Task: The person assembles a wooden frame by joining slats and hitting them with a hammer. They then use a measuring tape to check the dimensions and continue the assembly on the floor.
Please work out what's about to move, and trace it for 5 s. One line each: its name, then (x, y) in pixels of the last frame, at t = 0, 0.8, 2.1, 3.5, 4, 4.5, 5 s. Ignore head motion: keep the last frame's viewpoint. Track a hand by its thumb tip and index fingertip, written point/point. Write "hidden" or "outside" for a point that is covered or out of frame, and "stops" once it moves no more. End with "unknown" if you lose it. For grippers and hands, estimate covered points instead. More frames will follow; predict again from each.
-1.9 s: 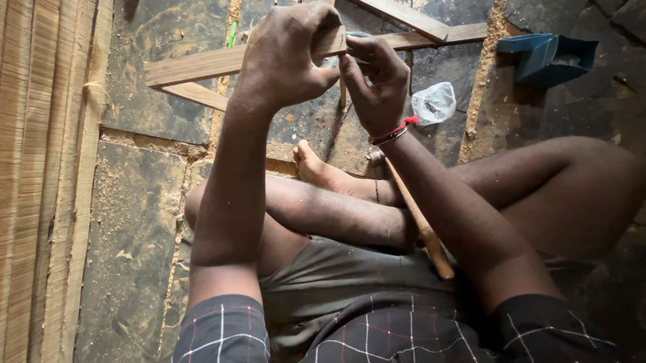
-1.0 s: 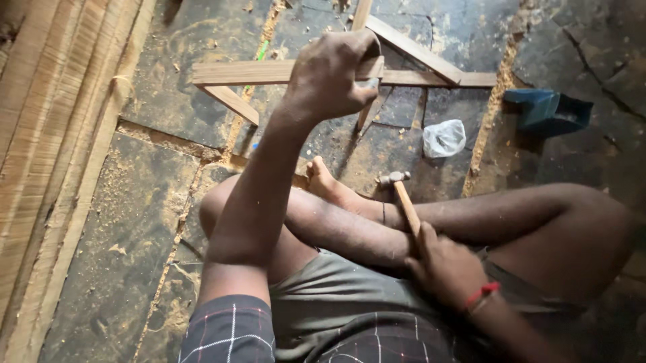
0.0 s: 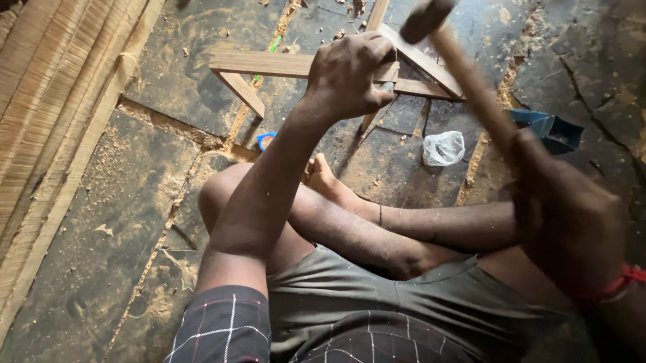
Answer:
wooden-handled hammer: (482, 101) (483, 102) (453, 134) (465, 109) (480, 100) (458, 124) (446, 117)
left hand: (392, 93)/(383, 57) (390, 93)/(380, 47) (387, 89)/(377, 61) (390, 101)/(379, 57) (394, 98)/(381, 53) (394, 93)/(388, 40) (383, 90)/(382, 56)
right hand: (513, 182)/(518, 129) (513, 177)/(528, 140) (508, 141)/(500, 123) (492, 158)/(506, 133) (524, 182)/(526, 130) (503, 189)/(501, 142) (501, 191)/(497, 144)

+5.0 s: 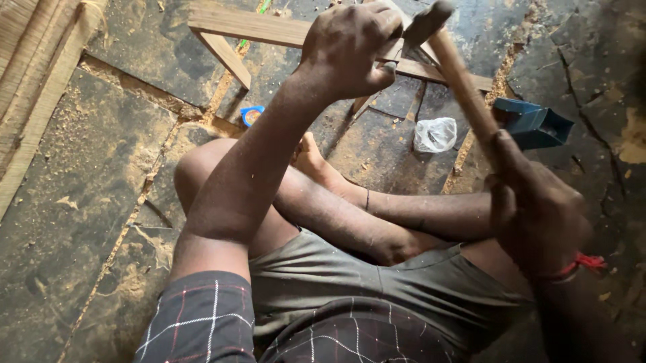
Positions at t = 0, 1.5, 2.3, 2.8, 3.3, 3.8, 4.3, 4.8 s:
wooden-handled hammer: (467, 99) (465, 108) (457, 102) (459, 116) (481, 88) (476, 100) (520, 85) (458, 111)
left hand: (385, 69)/(388, 32) (397, 73)/(384, 33) (404, 79)/(377, 45) (391, 73)/(383, 33) (388, 72)/(380, 30) (398, 81)/(400, 19) (398, 79)/(385, 29) (388, 71)/(388, 33)
right hand: (503, 178)/(507, 131) (513, 128)/(515, 114) (507, 127)/(505, 115) (508, 125)/(505, 115) (514, 176)/(522, 130) (516, 187)/(522, 133) (532, 180)/(541, 133) (498, 193)/(505, 138)

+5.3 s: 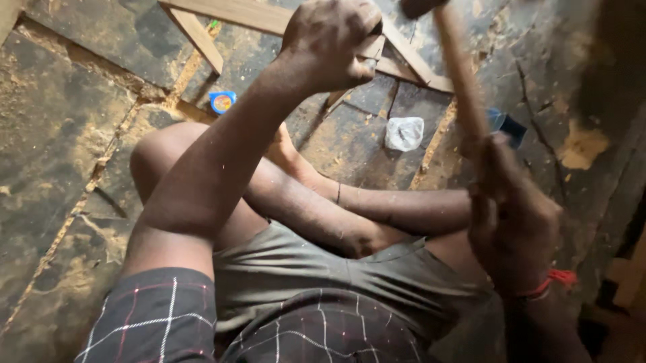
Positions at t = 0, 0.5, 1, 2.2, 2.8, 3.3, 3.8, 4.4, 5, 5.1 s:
U-shaped wooden frame: (273, 20) (283, 20) (281, 23) hidden hidden (332, 89) (312, 74) (323, 38) (327, 44) (324, 43)
wooden-handled hammer: (465, 89) (450, 103) (454, 101) (403, 164) (383, 160) (389, 165) (386, 163) (390, 158) (376, 107) (358, 117)
left hand: (376, 75)/(374, 17) (376, 74)/(372, 32) (376, 72)/(382, 19) unknown
right hand: (478, 180)/(498, 131) (470, 183)/(485, 141) (474, 181)/(486, 139) (410, 205)/(413, 177) (392, 192)/(393, 169) (402, 203)/(400, 180) (402, 205)/(399, 182) (400, 197)/(399, 172) (390, 167)/(395, 129) (381, 166)/(380, 130)

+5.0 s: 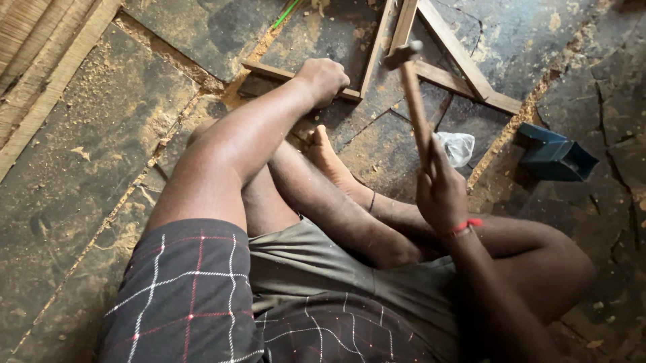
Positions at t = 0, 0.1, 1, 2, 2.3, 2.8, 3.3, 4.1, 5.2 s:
U-shaped wooden frame: (378, 42) (375, 41) (379, 46) (373, 39) outside outside outside (319, 12) (313, 6)
wooden-handled hammer: (417, 111) (398, 118) (394, 125) (426, 136) (423, 137) (451, 133) (461, 139) (477, 115) (458, 119)
left hand: (330, 87)/(335, 89) (332, 85)/(336, 89) (336, 82)/(339, 87) (360, 76)/(370, 83) (366, 51)/(373, 44) (404, 8)/outside (387, 25)/(400, 4) (378, 27)/(385, 23) (376, 19)/(378, 22)
right hand: (422, 172)/(433, 135) (413, 170)/(418, 134) (409, 171)/(411, 139) (428, 175)/(434, 153) (427, 173)/(432, 151) (446, 184)/(460, 154) (448, 215)/(478, 182) (482, 213)/(506, 174) (472, 206)/(491, 167)

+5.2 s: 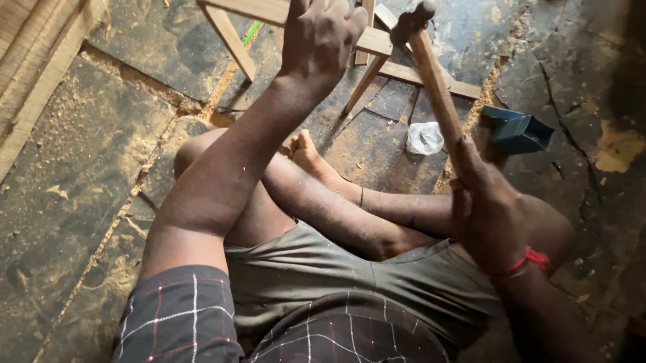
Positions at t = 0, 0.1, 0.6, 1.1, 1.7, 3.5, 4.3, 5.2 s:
U-shaped wooden frame: (291, 17) (294, 17) (292, 14) (294, 16) (291, 10) (361, 73) (341, 77) (322, 88)
wooden-handled hammer: (441, 99) (457, 92) (481, 77) (516, 79) (456, 112) (411, 174) stops
right hand: (468, 180)/(480, 136) (481, 179)/(493, 136) (497, 183)/(510, 138) (500, 173)/(518, 134) (456, 190)/(472, 154) (305, 96)/(316, 87) (425, 41)/(465, 21) (388, 87)/(398, 65)

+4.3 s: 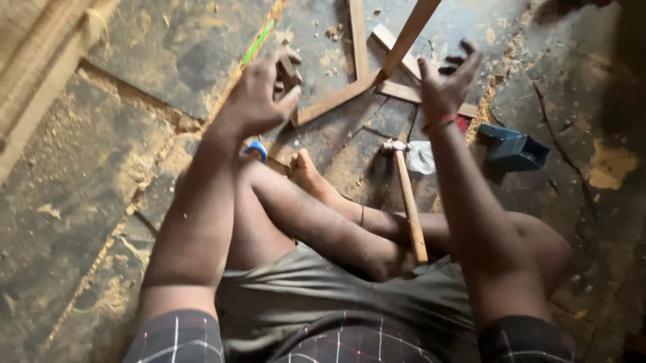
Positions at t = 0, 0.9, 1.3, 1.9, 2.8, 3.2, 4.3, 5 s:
U-shaped wooden frame: (338, 98) (331, 104) (333, 107) (323, 113) (319, 113) (320, 110) (327, 119) (327, 119)
loose wooden slat: (416, 97) (416, 97) (416, 97) (416, 97) (416, 97) (416, 97) (436, 109) (531, 23)
left hand: (297, 90)/(295, 57) (270, 57)/(254, 40) (270, 67)/(250, 46) (258, 116)/(257, 79) (260, 115)/(254, 94) (257, 111)/(251, 96) (245, 130)/(236, 124) (225, 79)/(222, 64)
right hand: (418, 60)/(456, 41) (383, 105)/(392, 83) (377, 119)/(384, 94) (370, 122)/(370, 115) (367, 122)/(369, 115) (365, 121)/(367, 112) (432, 112)/(439, 94) (490, 78)/(483, 64)

